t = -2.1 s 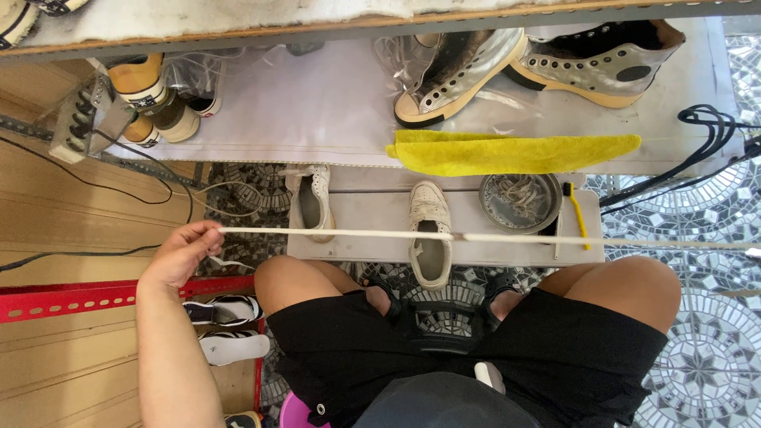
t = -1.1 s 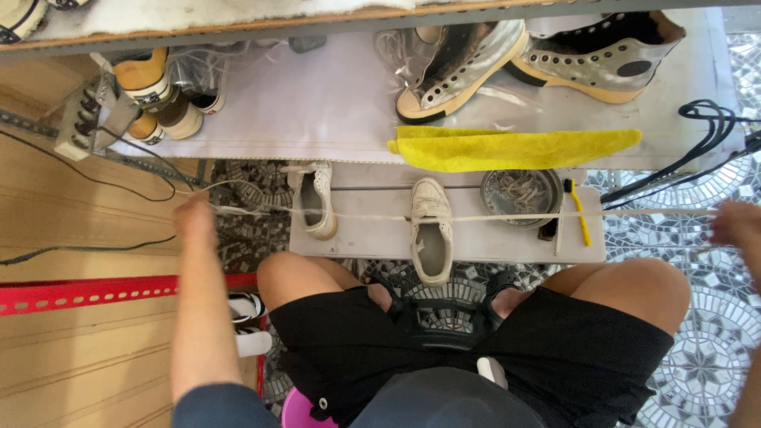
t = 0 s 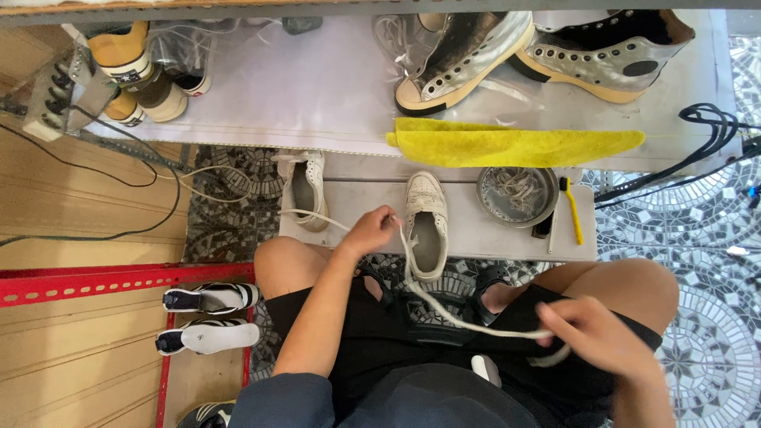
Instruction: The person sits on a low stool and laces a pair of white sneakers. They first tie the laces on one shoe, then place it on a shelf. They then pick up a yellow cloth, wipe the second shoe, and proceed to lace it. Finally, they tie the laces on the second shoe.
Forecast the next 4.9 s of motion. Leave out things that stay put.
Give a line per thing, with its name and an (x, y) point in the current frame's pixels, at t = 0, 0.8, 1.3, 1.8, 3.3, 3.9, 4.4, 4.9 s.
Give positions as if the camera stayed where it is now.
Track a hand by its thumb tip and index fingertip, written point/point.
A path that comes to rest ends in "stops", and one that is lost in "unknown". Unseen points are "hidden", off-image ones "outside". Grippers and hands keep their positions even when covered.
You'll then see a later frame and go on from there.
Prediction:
white shoelace: (422, 294) (352, 223) (354, 235) (354, 235) (453, 303) (472, 208) (472, 208) (457, 211)
left hand: (401, 222)/(395, 223) (414, 225)/(420, 224) (420, 248)/(424, 249) (411, 250)/(413, 242) (324, 250)/(331, 253) (296, 187)/(293, 196) (270, 180)/(270, 186) (230, 152)/(229, 160)
right hand: (539, 311)/(547, 344) (443, 237)/(447, 227) (442, 238)/(444, 233) (438, 245)/(444, 237) (627, 301)/(629, 320) (716, 230)/(717, 246) unknown

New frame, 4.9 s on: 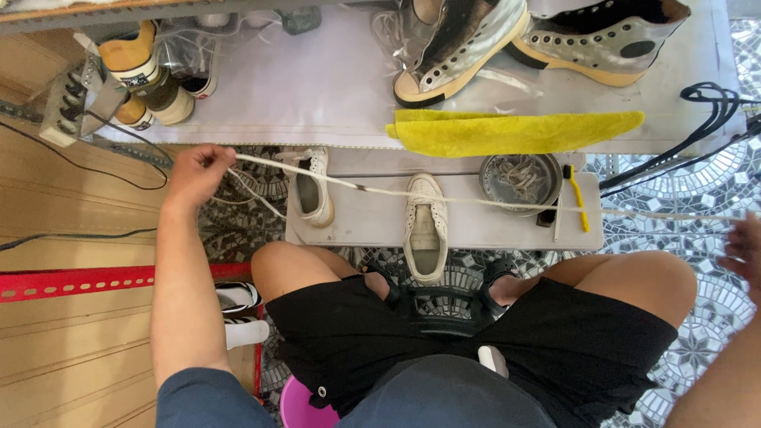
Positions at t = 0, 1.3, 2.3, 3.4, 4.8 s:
white shoelace: (458, 201) (450, 228) (441, 200) (419, 198) (420, 201)
left hand: (234, 149)/(233, 158) (440, 225)/(445, 226) (420, 198)/(420, 199) (440, 215)/(432, 214) (443, 220)/(439, 219)
right hand: (743, 207)/(729, 227) (462, 227)/(457, 224) (495, 193)/(496, 198) (443, 202)/(446, 204) (446, 207)/(447, 209)

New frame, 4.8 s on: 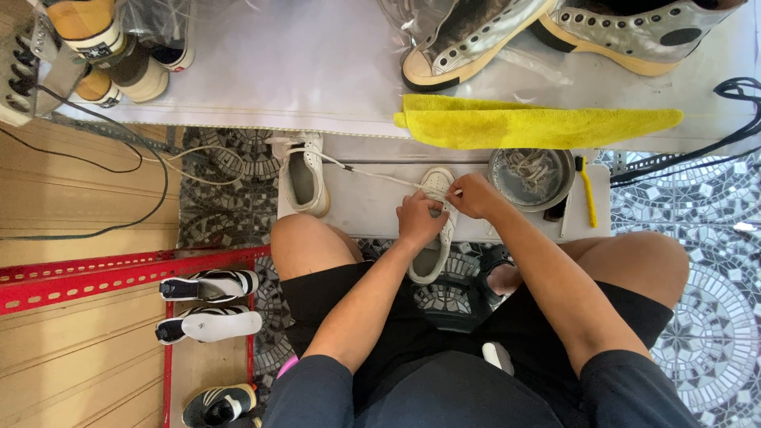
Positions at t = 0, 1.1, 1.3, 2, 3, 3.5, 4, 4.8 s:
left hand: (447, 212)/(442, 211) (440, 204)/(442, 206) (439, 204)/(439, 205) (438, 208)/(436, 208) (436, 210)/(434, 211) (436, 210)/(434, 211) (431, 207)/(430, 208) (440, 210)/(440, 208)
right hand: (449, 197)/(451, 198) (449, 197)/(451, 200) (450, 197)/(452, 200) (467, 200)/(482, 188) (441, 220)/(445, 203) (445, 202)/(445, 200) (439, 201)/(439, 197) (441, 219)/(449, 218)

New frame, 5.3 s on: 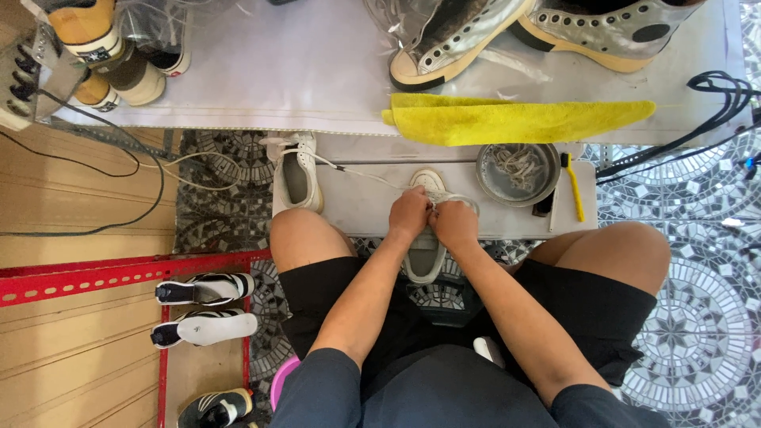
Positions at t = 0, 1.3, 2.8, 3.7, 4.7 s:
white sneaker: (426, 227) (422, 227) (422, 228) (451, 232) (470, 263)
white shoelace: (426, 197) (422, 195) (402, 190) (388, 183) (446, 206)
left hand: (429, 207)/(423, 207) (427, 212)/(425, 216) (381, 197)/(382, 173) (324, 183)/(325, 180) (421, 213)/(428, 210)
right hand: (434, 219)/(440, 222) (434, 211)/(434, 207) (433, 215)/(434, 219) (463, 218)/(463, 224) (479, 184)/(427, 180)

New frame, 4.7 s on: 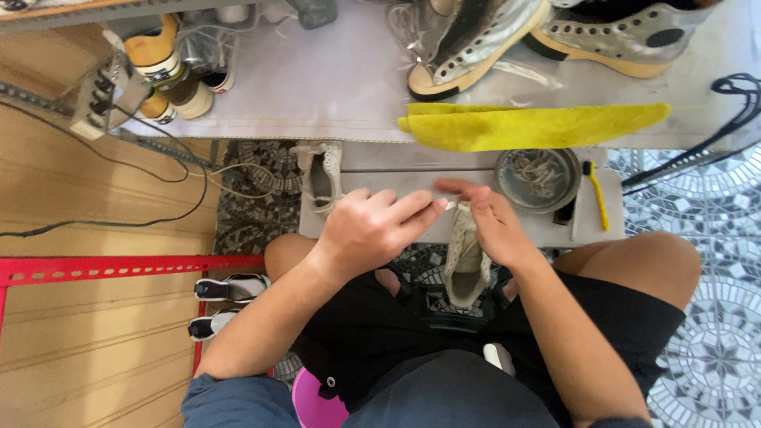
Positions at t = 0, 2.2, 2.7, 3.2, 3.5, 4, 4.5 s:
white sneaker: (467, 253) hidden hidden (466, 281) (464, 279) (459, 280) (428, 212)
white shoelace: (449, 204) hidden hidden (379, 324) (375, 306) (389, 325) (381, 303)
right hand: (482, 185)/(437, 184) (434, 275)/(435, 271) (446, 268)/(446, 260) (457, 265)/(462, 268) (466, 273)/(465, 265) (478, 280)/(471, 273) (462, 213)/(459, 202)

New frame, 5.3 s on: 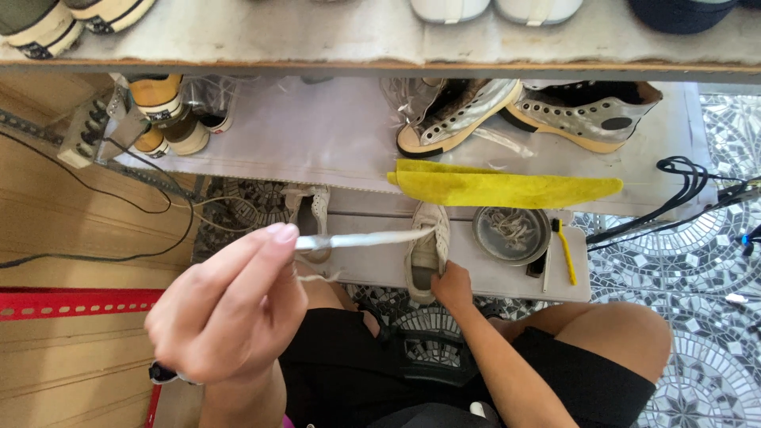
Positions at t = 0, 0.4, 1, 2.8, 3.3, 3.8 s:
white shoelace: (345, 240) (355, 263) (421, 243) (468, 273) (402, 356) (395, 345)
left hand: (279, 238)/(291, 235) (307, 247)/(315, 250) (378, 238)/(388, 235) (247, 225)/(246, 220) (362, 281)/(363, 277) (410, 280)/(431, 296)
right hand: (437, 274)/(443, 275) (437, 269)/(455, 253) (451, 237)/(444, 265) unknown

